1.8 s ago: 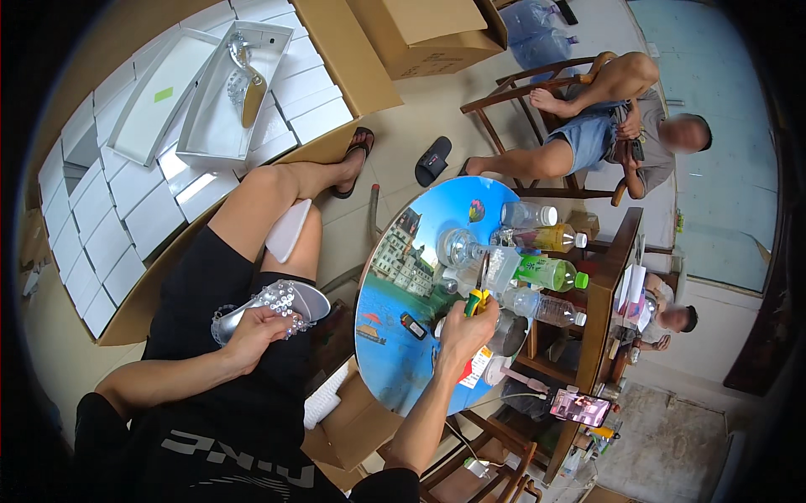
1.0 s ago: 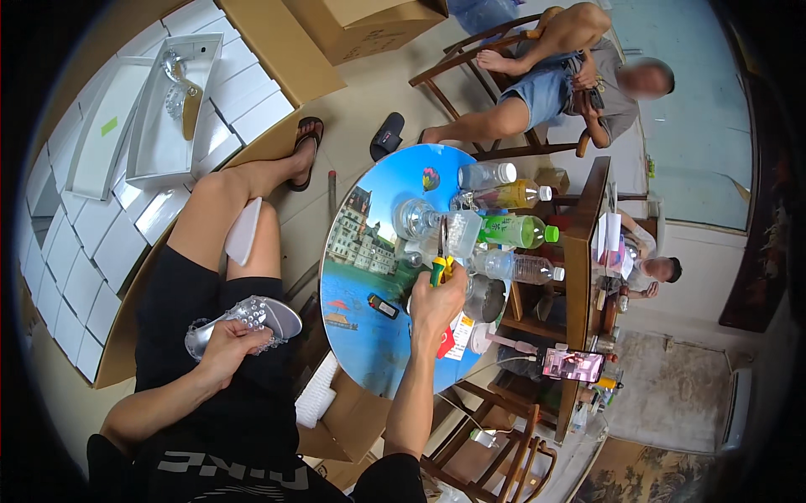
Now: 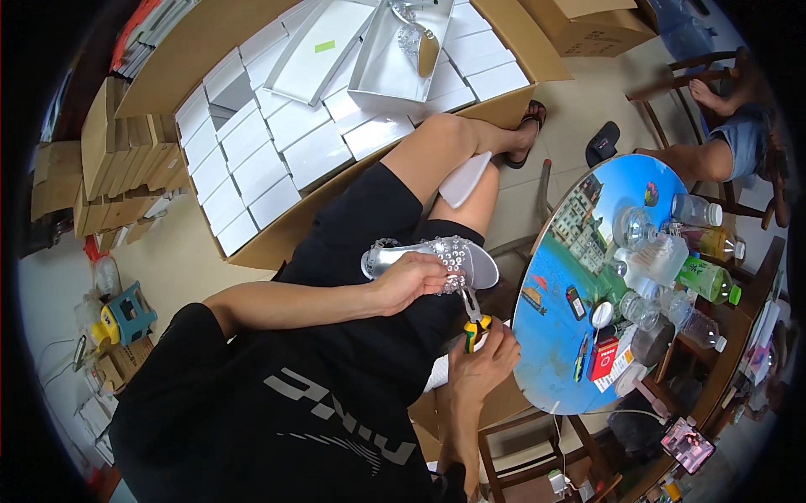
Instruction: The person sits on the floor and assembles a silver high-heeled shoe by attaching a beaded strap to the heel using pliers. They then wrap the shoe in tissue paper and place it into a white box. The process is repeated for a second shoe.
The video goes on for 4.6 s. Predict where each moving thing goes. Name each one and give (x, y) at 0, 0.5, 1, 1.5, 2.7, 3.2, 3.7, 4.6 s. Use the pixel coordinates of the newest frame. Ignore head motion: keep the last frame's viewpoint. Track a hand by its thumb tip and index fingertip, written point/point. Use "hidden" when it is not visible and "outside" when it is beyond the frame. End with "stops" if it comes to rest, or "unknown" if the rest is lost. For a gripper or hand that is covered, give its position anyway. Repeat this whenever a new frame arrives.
silver high-heeled shoe with beaded straps: (438, 260) (437, 261) (438, 261) (437, 261) (440, 259) (442, 248) (440, 242) (440, 241)
yellow and green pliers: (476, 324) (471, 320) (471, 320) (470, 321) (536, 337) (507, 287) (501, 269) (501, 271)
left hand: (445, 269)/(450, 273) (447, 268)/(451, 274) (452, 277)/(452, 280) (452, 274)/(451, 278) (453, 272)/(455, 275) (453, 260)/(458, 260) (455, 255)/(461, 253) (454, 264)/(459, 255)
right hand: (471, 335)/(496, 318) (465, 332)/(488, 314) (465, 333)/(489, 313) (464, 333)/(489, 310) (512, 324)/(528, 307) (490, 274)/(498, 258) (480, 258)/(488, 241) (482, 259)/(491, 244)

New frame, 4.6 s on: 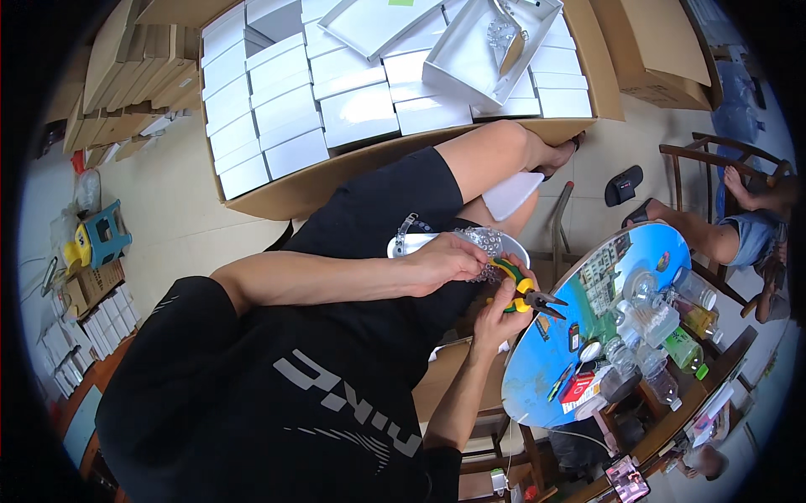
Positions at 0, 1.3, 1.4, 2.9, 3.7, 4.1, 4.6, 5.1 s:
yellow and green pliers: (523, 293) (518, 298) (518, 298) (516, 300) (521, 299) (516, 297) (519, 296) (536, 378)
left hand: (478, 271)/(485, 265) (482, 273)/(489, 266) (482, 273)/(489, 266) (481, 273)/(488, 270) (484, 273)/(492, 270) (481, 274)/(491, 273) (481, 269)/(489, 262) (450, 257)/(464, 250)
right hand: (510, 278)/(519, 264) (506, 280)/(515, 264) (507, 280)/(516, 264) (506, 279)/(515, 267) (510, 279)/(518, 266) (502, 277)/(513, 264) (507, 281)/(519, 267) (528, 363)/(547, 374)

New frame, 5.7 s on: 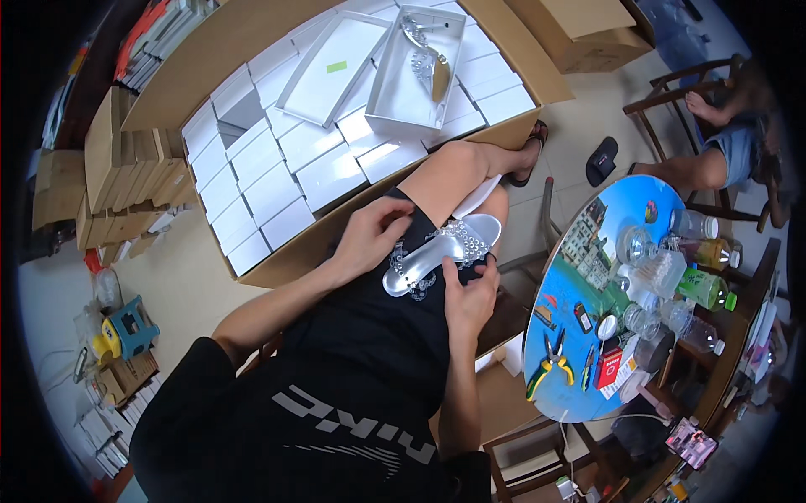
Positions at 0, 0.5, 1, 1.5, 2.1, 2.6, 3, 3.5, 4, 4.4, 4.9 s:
silver high-heeled shoe with beaded straps: (440, 251) (446, 254) (476, 256) (471, 246) (471, 229) (449, 212) (447, 233) (451, 255) (459, 234) (441, 224) (432, 214)
white foam shoe insert: (476, 197) (490, 176) (406, 223) (432, 272) (448, 245) (414, 228) (424, 245) (431, 279) (471, 269) (483, 268) (469, 245)
left hand: (407, 221)/(411, 209) (474, 192)/(486, 170) (400, 279)/(413, 242) (426, 297)/(429, 270) (412, 289)/(414, 264) (407, 239)/(423, 223) (434, 273)/(443, 264) (431, 259)/(433, 285) (421, 263)/(417, 288) (414, 267)/(414, 270) (417, 270)/(415, 259)
right hand: (453, 265)/(490, 259) (467, 266)/(488, 250) (501, 256)/(506, 237) (499, 259)/(510, 237) (463, 294)/(493, 252) (457, 287)/(460, 271) (475, 281)/(475, 278) (448, 278)/(448, 281) (475, 277)/(479, 268) (500, 281)/(522, 264) (481, 253)/(494, 248)

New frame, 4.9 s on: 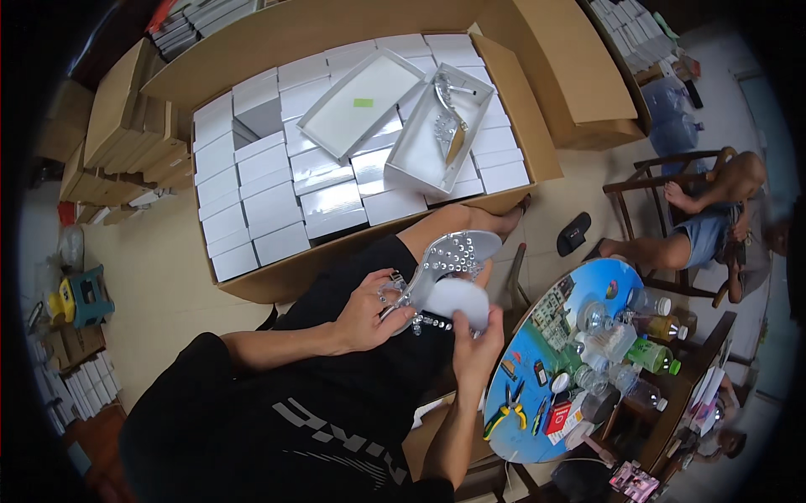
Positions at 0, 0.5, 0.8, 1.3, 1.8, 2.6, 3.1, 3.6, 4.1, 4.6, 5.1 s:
silver high-heeled shoe with beaded straps: (432, 270) (447, 273) (456, 290) (453, 281) (469, 286) (440, 304) (434, 304) (433, 294) (439, 294) (432, 287) (428, 312)
white foam shoe insert: (457, 302) (461, 299) (479, 292) (481, 276) (502, 276) (460, 284) (450, 278) (448, 265) (462, 272) (465, 271) (459, 301)
left hand: (411, 316)/(409, 306) (426, 323)/(419, 314) (435, 342)/(427, 330) (437, 334)/(427, 321) (444, 340)/(436, 327) (377, 292)/(401, 325) (378, 282)/(392, 328) (381, 275)/(413, 288) (399, 297)/(415, 282) (406, 312)/(415, 260) (399, 312)/(418, 278)
right hand: (466, 310)/(477, 308) (468, 316)/(469, 307) (481, 299)/(493, 293) (476, 282)/(505, 251) (492, 265)/(524, 267) (525, 274)/(507, 246) (504, 272)/(485, 258) (497, 268)/(478, 251) (512, 269)/(498, 249) (471, 289)/(516, 275) (528, 375)/(535, 372)

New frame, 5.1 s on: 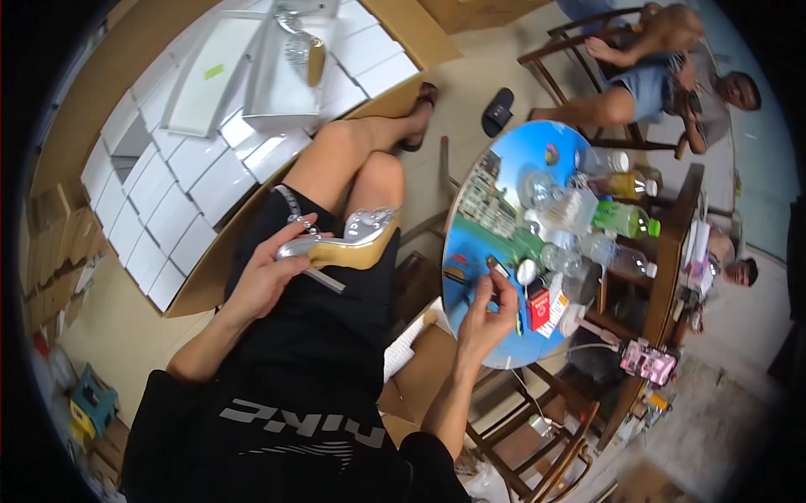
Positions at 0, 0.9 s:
white foam shoe insert: (369, 224) (370, 241)
right hand: (484, 280)/(491, 273) (538, 299)/(543, 296)

